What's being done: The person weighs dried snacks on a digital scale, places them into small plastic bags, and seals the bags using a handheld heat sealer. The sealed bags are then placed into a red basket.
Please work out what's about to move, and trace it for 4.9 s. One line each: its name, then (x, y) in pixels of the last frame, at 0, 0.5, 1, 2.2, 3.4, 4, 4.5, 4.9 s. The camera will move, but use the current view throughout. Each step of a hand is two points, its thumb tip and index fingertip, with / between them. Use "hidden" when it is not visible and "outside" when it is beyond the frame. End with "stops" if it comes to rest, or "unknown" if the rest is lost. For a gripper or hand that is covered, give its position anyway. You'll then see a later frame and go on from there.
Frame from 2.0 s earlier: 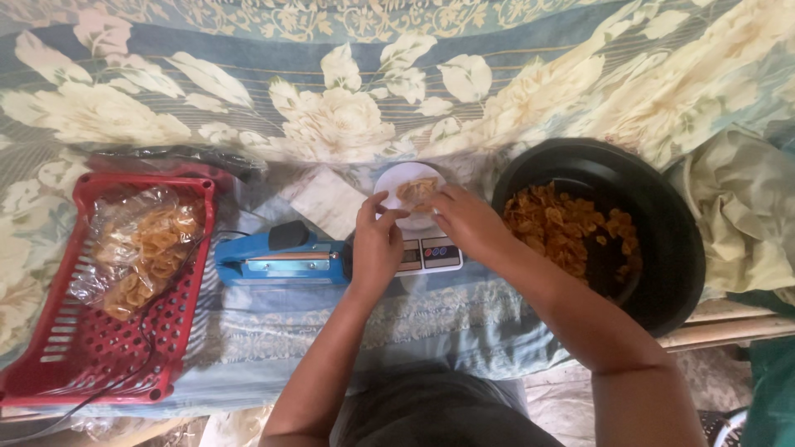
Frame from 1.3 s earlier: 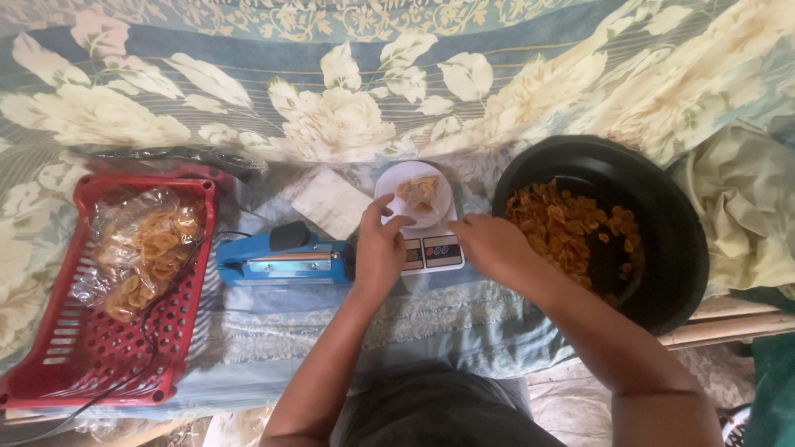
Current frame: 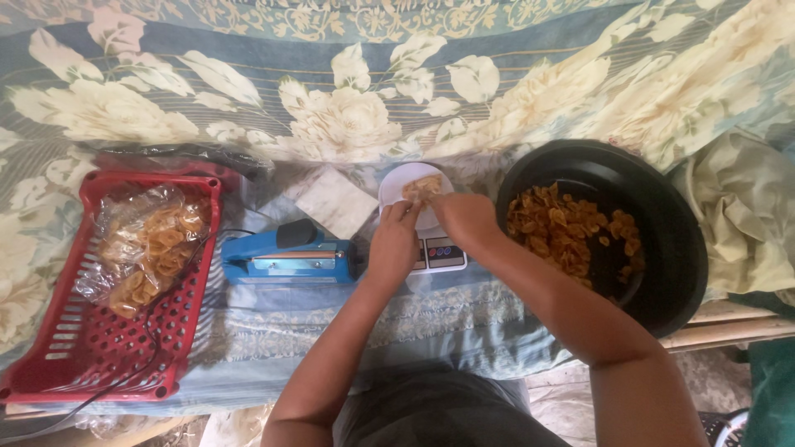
small clear bag of dried snacks: (422, 190) (421, 187) (427, 188) (458, 222) (435, 206) (436, 209) (430, 225) (435, 235)
left hand: (409, 235)/(418, 203) (408, 239)/(423, 204) (409, 231)/(428, 209) (439, 218)/(434, 214) (424, 199)/(424, 190) (414, 197)/(424, 198) (423, 210)/(434, 212) (427, 223)/(436, 228)
right hand: (442, 208)/(439, 206) (501, 203)/(507, 205) (472, 225)/(462, 215) (479, 217)/(477, 207) (446, 194)/(448, 162) (458, 182)/(458, 169) (449, 214)/(448, 200) (452, 220)/(451, 211)

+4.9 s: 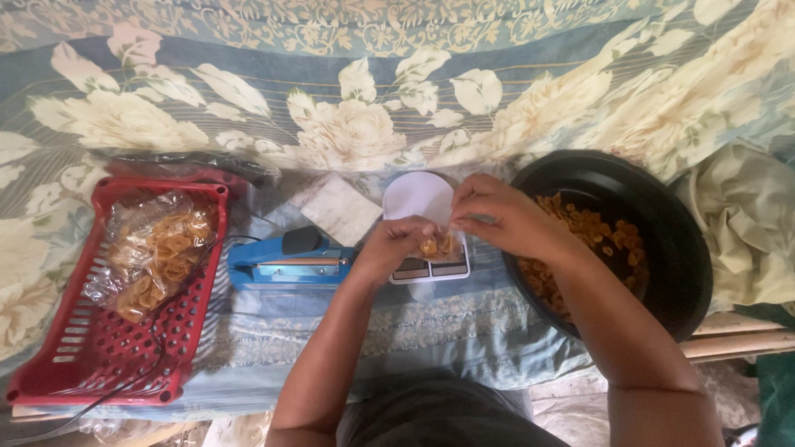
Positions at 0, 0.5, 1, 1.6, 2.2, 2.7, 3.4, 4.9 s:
small clear bag of dried snacks: (437, 243) (441, 255) (440, 238) (448, 233) (438, 236) (442, 234) (448, 239) (428, 229)
left hand: (429, 232)/(438, 237) (435, 239)/(445, 242) (424, 218)/(435, 220) (442, 223)/(423, 204) (430, 218)/(426, 219) (441, 219)/(430, 217) (437, 214)/(440, 207) (404, 210)/(422, 214)
right hand: (454, 229)/(453, 220) (472, 254)/(472, 246) (458, 225)/(459, 219) (460, 224)/(460, 213) (449, 233)/(443, 223) (451, 226)/(446, 218) (457, 226)/(454, 219) (453, 205)/(446, 198)

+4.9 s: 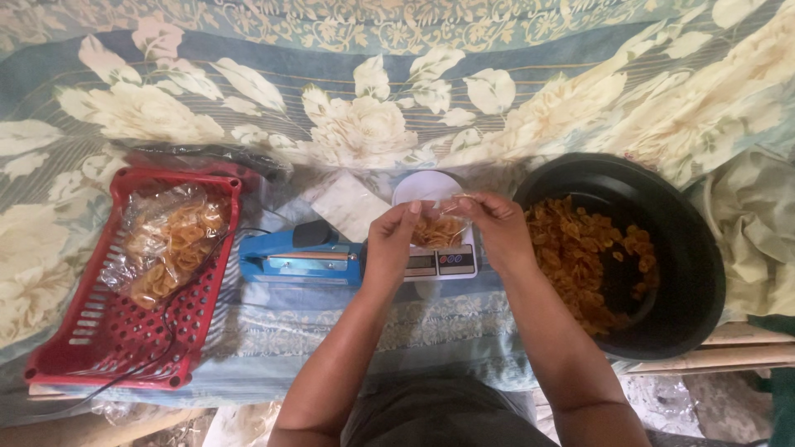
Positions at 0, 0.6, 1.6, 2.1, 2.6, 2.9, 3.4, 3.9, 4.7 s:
small clear bag of dried snacks: (437, 227) (431, 234) (336, 241) (286, 239) (276, 236) (274, 237) (278, 237) (283, 232) (291, 242)
left hand: (414, 208)/(431, 212) (404, 204)/(422, 198) (334, 280)/(334, 261) (286, 293)/(283, 273) (285, 285)/(272, 273) (296, 282)/(274, 272) (303, 282)/(259, 272) stops
right hand: (463, 203)/(456, 197) (462, 202)/(450, 197) (346, 201)/(341, 194) (310, 284)/(288, 278) (323, 303)/(291, 279) (326, 290)/(299, 265) (306, 297)/(278, 261) (299, 284)/(270, 262) (325, 275)/(307, 258)

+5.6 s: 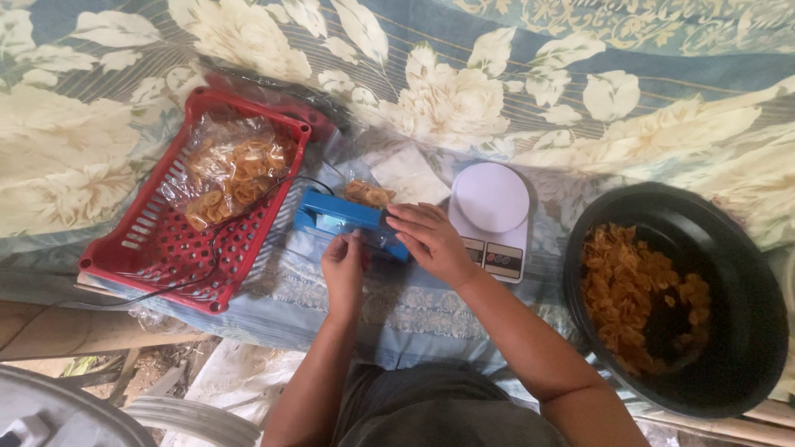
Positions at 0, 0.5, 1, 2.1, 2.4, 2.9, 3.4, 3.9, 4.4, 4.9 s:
left hand: (356, 233)/(363, 245) (358, 233)/(363, 248) (355, 231)/(365, 240) (360, 229)/(371, 239) (361, 229)/(371, 239) (366, 235)/(372, 240) (367, 234)/(371, 241) (366, 232)/(373, 240) (365, 233)/(373, 240) (371, 228)/(377, 233)
right hand: (397, 238)/(386, 221) (396, 237)/(387, 219) (397, 238)/(381, 217) (393, 239)/(375, 217) (396, 242)/(380, 220) (394, 240)/(384, 222) (397, 238)/(386, 220) (396, 237)/(387, 218) (396, 240)/(385, 221) (401, 229)/(393, 197)

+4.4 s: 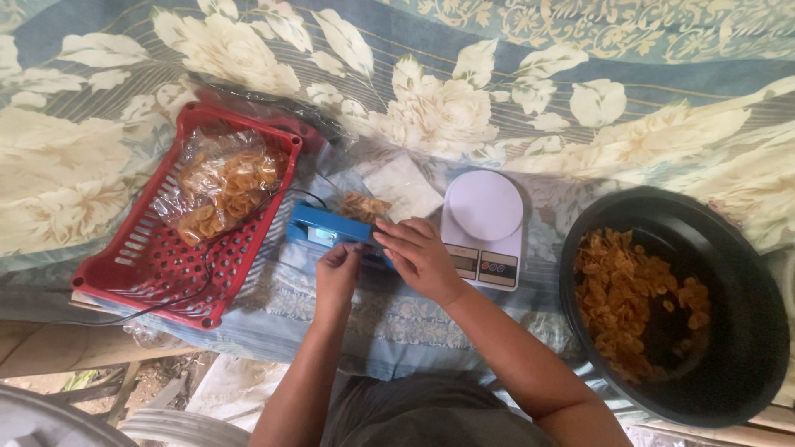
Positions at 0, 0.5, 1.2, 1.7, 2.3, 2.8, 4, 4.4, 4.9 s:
small clear bag of dried snacks: (363, 209) (360, 209) (492, 245) (494, 249) (205, 193) (213, 196) stops
small clear plastic bag: hidden hidden hidden hidden hidden (405, 188) (505, 221) (503, 250) (563, 235)
left hand: (359, 246)/(366, 253) (364, 241)/(371, 246) (486, 215)/(468, 184) (492, 239)/(494, 227) (150, 180)/(170, 191) (211, 205)/(166, 192) (507, 232)/(500, 238) (517, 228)/(501, 241) (561, 241)/(577, 230)
right hand: (388, 253)/(376, 235) (392, 243)/(383, 212) (503, 241)/(490, 222) (506, 239)/(490, 229) (447, 231)/(439, 222) (430, 222)/(418, 207) (576, 225)/(595, 212) (531, 248)/(534, 240) (630, 255)/(628, 241)

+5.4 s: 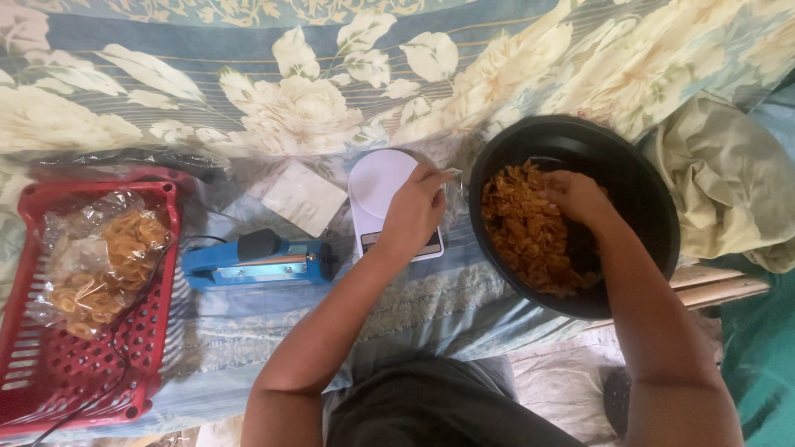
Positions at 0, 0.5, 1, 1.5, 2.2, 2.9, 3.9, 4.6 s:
small clear plastic bag: (452, 190) (452, 191) (438, 193) (436, 192) (444, 191) (435, 187) (436, 198) (415, 193)
left hand: (439, 196)/(451, 176) (444, 205)/(451, 175) (435, 197)/(436, 168) (434, 199)/(431, 168) (438, 197)/(442, 165) (425, 195)/(427, 163) (429, 200)/(428, 167) (411, 195)/(407, 162)
right hand: (541, 191)/(545, 180) (457, 186)/(458, 179) (512, 167)/(510, 168) (499, 188)/(502, 185) (449, 185)/(453, 182) (518, 237)/(521, 226) (429, 184)/(440, 177) (503, 233)/(500, 226)

